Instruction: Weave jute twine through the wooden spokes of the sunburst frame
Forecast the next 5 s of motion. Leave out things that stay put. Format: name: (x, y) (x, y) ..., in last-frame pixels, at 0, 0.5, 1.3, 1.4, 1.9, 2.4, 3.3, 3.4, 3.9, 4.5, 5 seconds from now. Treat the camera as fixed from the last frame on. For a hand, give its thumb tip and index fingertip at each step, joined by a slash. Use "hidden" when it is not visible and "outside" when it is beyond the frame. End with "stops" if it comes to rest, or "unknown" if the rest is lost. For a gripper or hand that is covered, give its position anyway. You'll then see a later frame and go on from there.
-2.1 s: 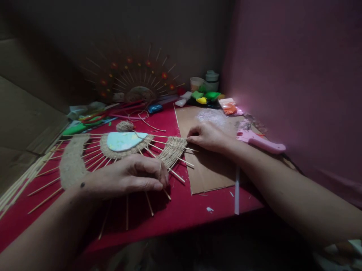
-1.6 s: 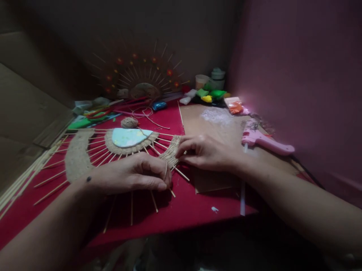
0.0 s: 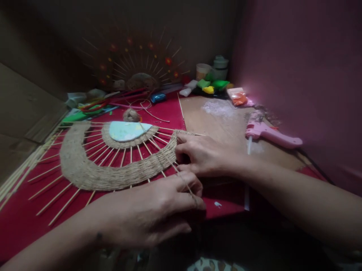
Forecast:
woven sunburst frame with wooden spokes: (122, 154) (121, 154) (125, 149) (124, 149) (125, 154) (99, 154) (120, 153) (124, 153) (128, 152) (127, 155) (128, 156)
strand of jute twine: (187, 186) (180, 185) (150, 170) (145, 167) (89, 147) (126, 160) (95, 137) (95, 135) (127, 167) (153, 158) (141, 181)
left hand: (191, 230)/(208, 223) (198, 235)/(201, 240) unknown
right hand: (176, 169)/(184, 164) (179, 163)/(183, 163) (179, 154)/(178, 154) (180, 158)/(177, 155) (179, 163)/(174, 157) (128, 112)/(120, 125) (160, 178)/(152, 177) (160, 177)/(153, 180) (158, 174)/(153, 179) (162, 148)/(157, 150) (157, 190)/(139, 193)

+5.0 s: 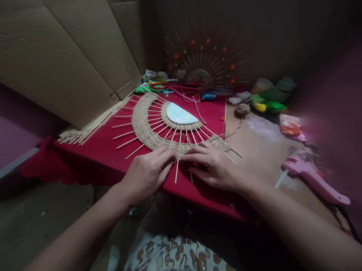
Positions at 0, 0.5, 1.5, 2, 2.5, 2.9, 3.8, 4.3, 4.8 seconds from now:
strand of jute twine: (180, 156) (166, 159) (167, 187) (160, 157) (158, 145) (149, 139) (140, 157) (138, 156) (148, 141)
left hand: (173, 162)/(175, 162) (159, 164)/(163, 164) (159, 191)/(164, 192) (154, 161)/(155, 163) (151, 147)/(150, 148) (144, 146)/(145, 148) (133, 166)/(139, 167) (129, 163)/(134, 166) (144, 147)/(147, 149)
right hand: (192, 168)/(179, 163) (182, 159)/(176, 163) (180, 166)/(177, 166) (180, 164)/(176, 165) (188, 151)/(180, 149) (182, 153)/(175, 153) (151, 156)/(151, 157) (154, 155)/(153, 156) (167, 157)/(168, 165)

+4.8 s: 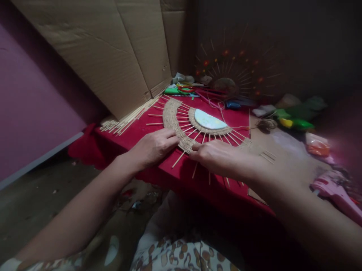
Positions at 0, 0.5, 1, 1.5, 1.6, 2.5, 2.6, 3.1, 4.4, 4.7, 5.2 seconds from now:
woven sunburst frame with wooden spokes: (205, 136) (206, 134) (206, 134) (207, 137) (207, 137) (205, 136) (205, 137) (203, 137) (205, 135) (214, 136) (219, 137)
strand of jute twine: (181, 140) (183, 139) (178, 147) (168, 156) (167, 157) (172, 136) (173, 137) (168, 131) (170, 135) (181, 140) (192, 142)
left hand: (178, 144)/(178, 147) (179, 148)/(181, 151) (171, 150)/(174, 150) (161, 156)/(163, 159) (160, 159)/(163, 163) (168, 139)/(168, 142) (169, 139)/(168, 140) (166, 132)/(165, 133) (169, 135)/(168, 136) (183, 140)/(181, 141) (192, 144)/(191, 147)
right hand: (199, 158)/(198, 165) (192, 148)/(188, 152) (191, 147)/(186, 148) (182, 153)/(179, 153) (181, 153)/(179, 153) (186, 153)/(184, 158) (188, 155)/(186, 160) (211, 157)/(212, 148) (245, 168)/(238, 167) (259, 163)/(257, 163) (241, 154)/(235, 157)

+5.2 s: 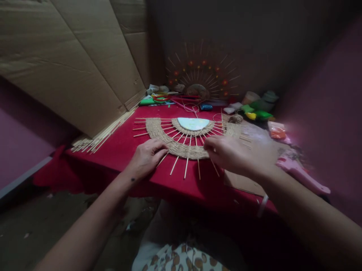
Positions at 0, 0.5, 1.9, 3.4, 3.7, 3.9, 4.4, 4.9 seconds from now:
right hand: (212, 149)/(209, 154) (178, 151)/(173, 150) (177, 151)/(171, 152) (176, 149)/(171, 148) stops

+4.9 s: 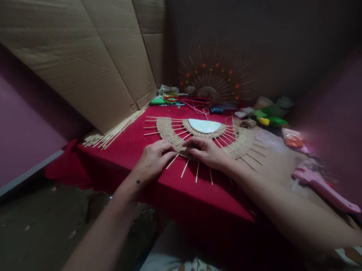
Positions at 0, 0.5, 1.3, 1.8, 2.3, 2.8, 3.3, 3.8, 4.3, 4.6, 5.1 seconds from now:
woven sunburst frame with wooden spokes: (204, 139) (202, 140) (197, 140) (197, 137) (197, 137) (199, 139) (198, 139) (196, 142) stops
ball of jute twine: (248, 124) (248, 124) (248, 124) (248, 124) (248, 124) (248, 124) (248, 124) (248, 124) (248, 124) (233, 120) (225, 118)
strand of jute twine: (180, 151) (173, 160) (164, 161) (164, 135) (157, 131) (152, 133) (148, 143) (155, 137) (155, 134) (153, 127) (142, 129)
left hand: (177, 152)/(178, 154) (165, 160)/(167, 163) (155, 159)/(158, 165) (156, 138)/(159, 141) (149, 134)/(152, 136) (150, 140)/(150, 144) (145, 147)/(146, 151) (151, 146)/(155, 149) (149, 142)/(150, 144) (145, 135)/(146, 139) (134, 140)/(136, 145)
right hand: (188, 151)/(183, 148) (187, 152)/(182, 151) (180, 157)/(180, 159) (183, 155)/(179, 156) (180, 153)/(179, 156) (160, 138)/(159, 142) (161, 139)/(160, 143) (164, 151)/(162, 153) (167, 155)/(162, 156) stops

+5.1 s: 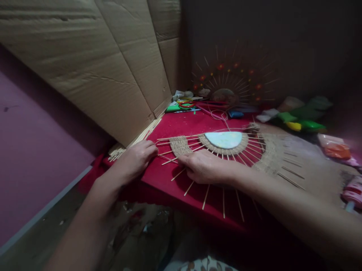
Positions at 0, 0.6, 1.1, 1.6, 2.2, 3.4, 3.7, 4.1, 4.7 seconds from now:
strand of jute twine: (162, 142) (159, 152) (162, 141) (168, 144) (163, 137) (158, 138) (166, 132) (171, 126) (162, 136)
left hand: (155, 153)/(157, 158) (154, 155)/(156, 159) (157, 153)/(159, 157) (163, 151)/(164, 153) (159, 144)/(159, 147) (150, 143)/(154, 145) (160, 137)/(163, 138) (164, 132)/(167, 133) (153, 143)/(156, 146)
right hand: (190, 170)/(184, 170) (167, 149)/(165, 148) (168, 152)/(166, 153) (172, 161)/(166, 158) (172, 154)/(166, 150) (166, 141)/(166, 142) (170, 141)/(164, 140) (169, 140)/(166, 140) (168, 144)/(163, 145)

